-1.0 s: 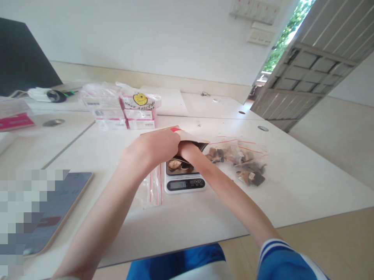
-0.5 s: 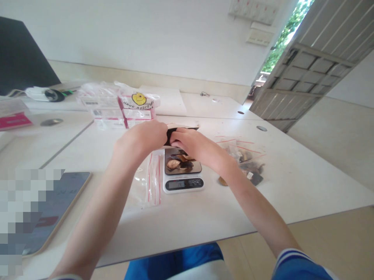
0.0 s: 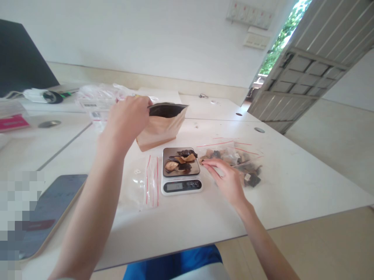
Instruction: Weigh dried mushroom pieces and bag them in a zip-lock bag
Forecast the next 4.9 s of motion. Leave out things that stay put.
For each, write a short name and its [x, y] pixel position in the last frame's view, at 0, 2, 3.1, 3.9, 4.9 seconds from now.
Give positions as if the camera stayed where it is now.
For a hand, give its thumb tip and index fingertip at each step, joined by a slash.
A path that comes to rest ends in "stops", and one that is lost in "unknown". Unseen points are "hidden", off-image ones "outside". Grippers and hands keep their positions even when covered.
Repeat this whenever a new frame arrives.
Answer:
brown paper pouch: [162, 126] [151, 115] stops
clear zip-lock bag with red seal: [140, 183] [140, 183] [146, 149] [152, 160] hidden
left hand: [145, 109]/[151, 108] [156, 165]/[156, 154] [118, 152]/[138, 144] [133, 163]/[142, 155] unknown
right hand: [207, 166]/[202, 166] [223, 191]/[220, 182] [198, 156]/[201, 162] [193, 158]/[191, 157] [164, 169]/[167, 162]

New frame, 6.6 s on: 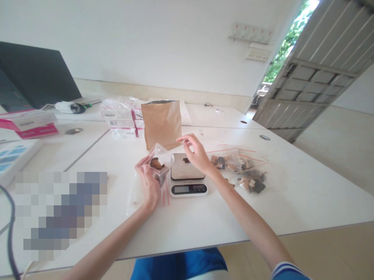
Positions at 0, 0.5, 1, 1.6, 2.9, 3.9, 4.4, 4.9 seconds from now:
clear zip-lock bag with red seal: [159, 165] [161, 165] [161, 165] [163, 166] [180, 180] [188, 196] stops
bunch of dried mushroom pieces: [157, 165] [160, 165] [161, 166] [163, 167] [180, 183] [187, 202] stops
left hand: [145, 163]/[149, 160] [147, 163]/[149, 159] [147, 163]/[149, 159] [147, 164]/[150, 159] [155, 180]/[148, 164] [165, 184]/[168, 185] [165, 184]/[165, 186] [167, 185]/[168, 187]
right hand: [184, 145]/[176, 143] [205, 162]/[201, 162] [178, 151]/[173, 148] [187, 160]/[185, 161] [191, 171]/[187, 172] [213, 179]/[211, 181] [218, 180]/[212, 183] [212, 183]/[211, 184]

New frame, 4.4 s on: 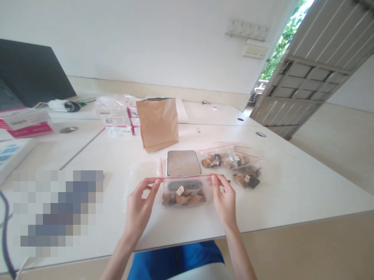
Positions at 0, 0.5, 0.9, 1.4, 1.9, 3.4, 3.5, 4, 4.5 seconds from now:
left hand: [161, 180]/[161, 183] [162, 181]/[164, 184] [165, 183]/[163, 184] [170, 182]/[172, 183] [168, 184]/[171, 185] [177, 187]/[177, 188] [177, 187]/[177, 188] [179, 189]/[180, 186] [180, 188]/[180, 188]
right hand: [213, 176]/[208, 179] [208, 179]/[206, 180] [208, 179]/[208, 180] [200, 180]/[198, 182] [201, 182]/[201, 184] [189, 187]/[188, 187] [190, 186]/[188, 187] [188, 187]/[185, 185] [184, 185]/[182, 186]

